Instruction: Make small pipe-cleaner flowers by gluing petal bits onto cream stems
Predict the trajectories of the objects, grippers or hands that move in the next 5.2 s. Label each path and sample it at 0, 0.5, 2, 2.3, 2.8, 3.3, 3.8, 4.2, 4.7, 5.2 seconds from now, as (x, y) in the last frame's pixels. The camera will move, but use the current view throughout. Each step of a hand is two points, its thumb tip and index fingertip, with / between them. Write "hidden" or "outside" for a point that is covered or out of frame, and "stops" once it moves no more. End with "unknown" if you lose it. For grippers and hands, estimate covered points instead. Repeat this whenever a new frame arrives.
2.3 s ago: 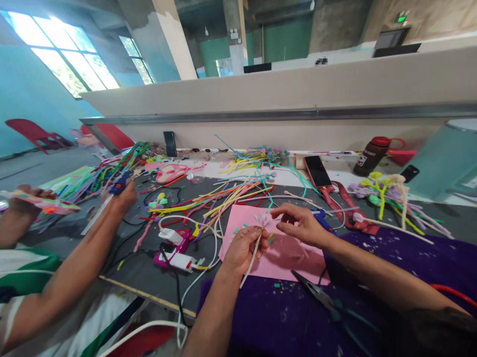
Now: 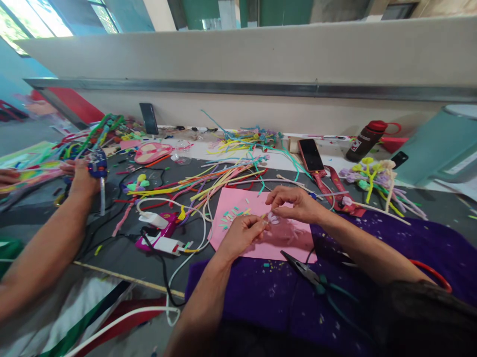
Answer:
pale pink pipe-cleaner flower on cream stem: (270, 219) (269, 218) (255, 216) (256, 216) (250, 222) (257, 287) (268, 353) outside outside (261, 300)
scissors with red and yellow handles: (426, 269) (426, 269) (426, 269) (426, 269) (426, 269) (426, 269) (426, 269) (426, 269) (409, 288) (456, 301)
left hand: (267, 223)/(270, 231) (267, 221)/(269, 228) (256, 211)/(259, 211) (256, 213)/(258, 211) (254, 219)/(253, 218) (261, 289)/(266, 299) (274, 356)/outside outside outside (263, 303)/(266, 299)
right hand: (275, 213)/(275, 217) (276, 208)/(270, 210) (257, 223)/(258, 231) (257, 224)/(258, 232) (263, 208)/(261, 211) (322, 250)/(317, 251) (349, 299)/(341, 297) (409, 325)/(393, 312) (432, 302)/(408, 266) (455, 318)/(450, 280)

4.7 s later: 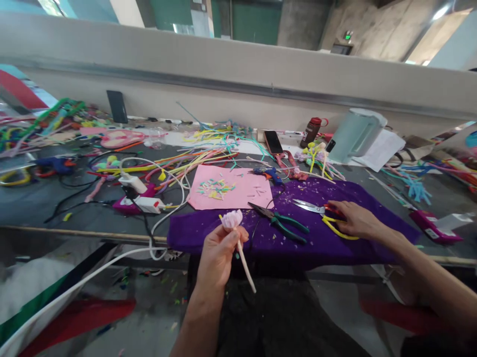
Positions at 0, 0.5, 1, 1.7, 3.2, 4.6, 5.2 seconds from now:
pale pink pipe-cleaner flower on cream stem: (236, 234) (223, 198) (238, 192) (215, 212) (218, 238) (217, 239) (212, 224)
scissors with red and yellow handles: (326, 213) (346, 211) (344, 215) stops
left hand: (240, 231)/(241, 235) (224, 197)/(226, 199) (237, 189)/(240, 196) (214, 210)/(218, 212) (220, 238)/(224, 242) (224, 236)/(222, 241) (218, 221)/(216, 221)
right hand: (340, 221)/(329, 205) (349, 224)/(347, 205) (288, 224)/(277, 209) (243, 184)/(240, 184) (230, 158)/(229, 165) (248, 169)/(244, 170) (245, 167)/(245, 181)

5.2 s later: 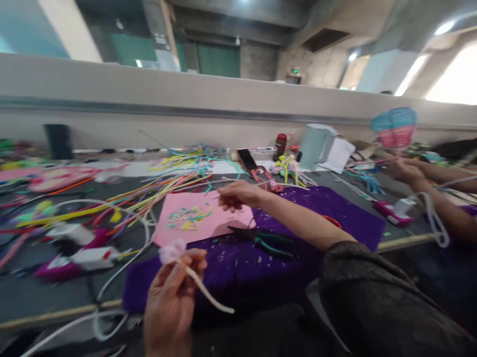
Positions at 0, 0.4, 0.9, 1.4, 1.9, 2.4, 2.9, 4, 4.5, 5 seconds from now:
pale pink pipe-cleaner flower on cream stem: (183, 266) (209, 231) (204, 226) (192, 235) (206, 227) (206, 226) (207, 227) (198, 223) (194, 226) (189, 229)
left hand: (190, 260)/(190, 261) (213, 226)/(213, 220) (203, 225)/(205, 225) (192, 233)/(194, 233) (207, 221)/(209, 223) (206, 222)/(208, 220) (208, 223)/(210, 220) (198, 222)/(201, 220) (193, 223)/(196, 224) (187, 224)/(191, 224)
right hand: (220, 191)/(222, 205) (212, 194)/(218, 218) (227, 181)/(228, 198) (234, 187)/(236, 200) (214, 195)/(217, 213) (214, 196)/(217, 213) (208, 201)/(210, 218) (204, 218)/(206, 220) (209, 198)/(209, 199) (222, 195)/(218, 197)

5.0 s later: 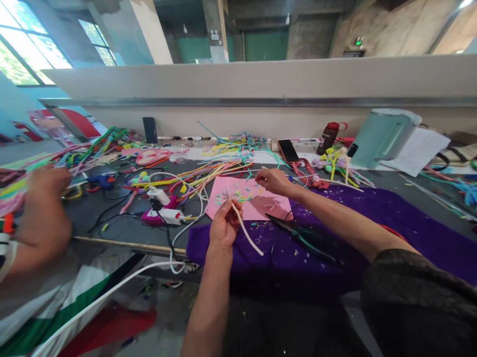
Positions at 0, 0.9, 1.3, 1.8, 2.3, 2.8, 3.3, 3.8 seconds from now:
pale pink pipe-cleaner flower on cream stem: (233, 206) (242, 190) (238, 191) (234, 193) stops
left hand: (232, 202)/(235, 203) (243, 189)/(245, 189) (238, 188)/(240, 188) (234, 191)/(236, 192) stops
right hand: (261, 181)/(257, 182) (254, 176)/(249, 177) (270, 186)/(266, 187) (260, 214)/(258, 214) (250, 182)/(245, 182) (258, 224)/(255, 223) (252, 200)/(250, 202) (253, 183)/(251, 183)

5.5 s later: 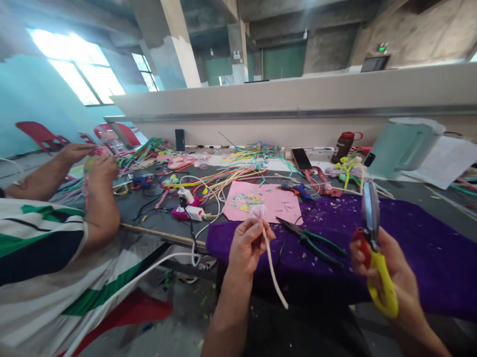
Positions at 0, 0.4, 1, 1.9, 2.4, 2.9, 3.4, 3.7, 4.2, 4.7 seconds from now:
pale pink pipe-cleaner flower on cream stem: (262, 225) (273, 248) (282, 250) (281, 249) (279, 248) (278, 248) (277, 247) (275, 247) (271, 246) (275, 246)
scissors with red and yellow handles: (372, 248) (323, 269) (306, 276) (302, 274) (302, 272) (302, 272) (303, 271) (313, 272) (307, 278) (303, 277)
left hand: (262, 224)/(266, 227) (276, 246)/(277, 250) (286, 252)/(287, 253) (283, 251)/(286, 251) (284, 250)/(285, 249) (282, 251)/(283, 247) (280, 249)/(281, 247) (278, 247)/(281, 250) (275, 246)/(278, 249) (279, 249)/(282, 253)
right hand: (363, 265)/(369, 226) (317, 299)/(310, 247) (305, 305)/(305, 251) (298, 289)/(303, 248) (298, 286)/(301, 247) (300, 284)/(302, 249) (301, 284)/(301, 252) (309, 287)/(308, 254) (307, 296)/(304, 260) (306, 292)/(302, 258)

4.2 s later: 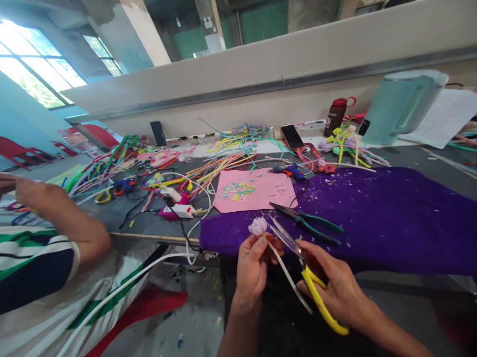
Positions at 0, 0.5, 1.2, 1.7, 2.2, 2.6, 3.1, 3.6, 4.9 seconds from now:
pale pink pipe-cleaner flower on cream stem: (263, 237) (267, 237) (267, 237) (261, 239) (257, 240) (251, 240) (252, 240) (248, 242) (246, 244)
left hand: (267, 237)/(271, 239) (271, 240)/(275, 243) (270, 239)/(275, 242) (265, 239)/(270, 243) (258, 238)/(262, 240) (252, 239)/(256, 241) (252, 241)/(256, 242) (248, 242)/(251, 243) (250, 246)/(249, 243)
right hand: (305, 280)/(298, 245) (303, 276)/(297, 244) (302, 270)/(295, 241) (300, 271)/(293, 242) (299, 274)/(292, 245) (301, 281)/(293, 246) (299, 278)/(292, 246) (301, 283)/(294, 250) (298, 282)/(289, 247)

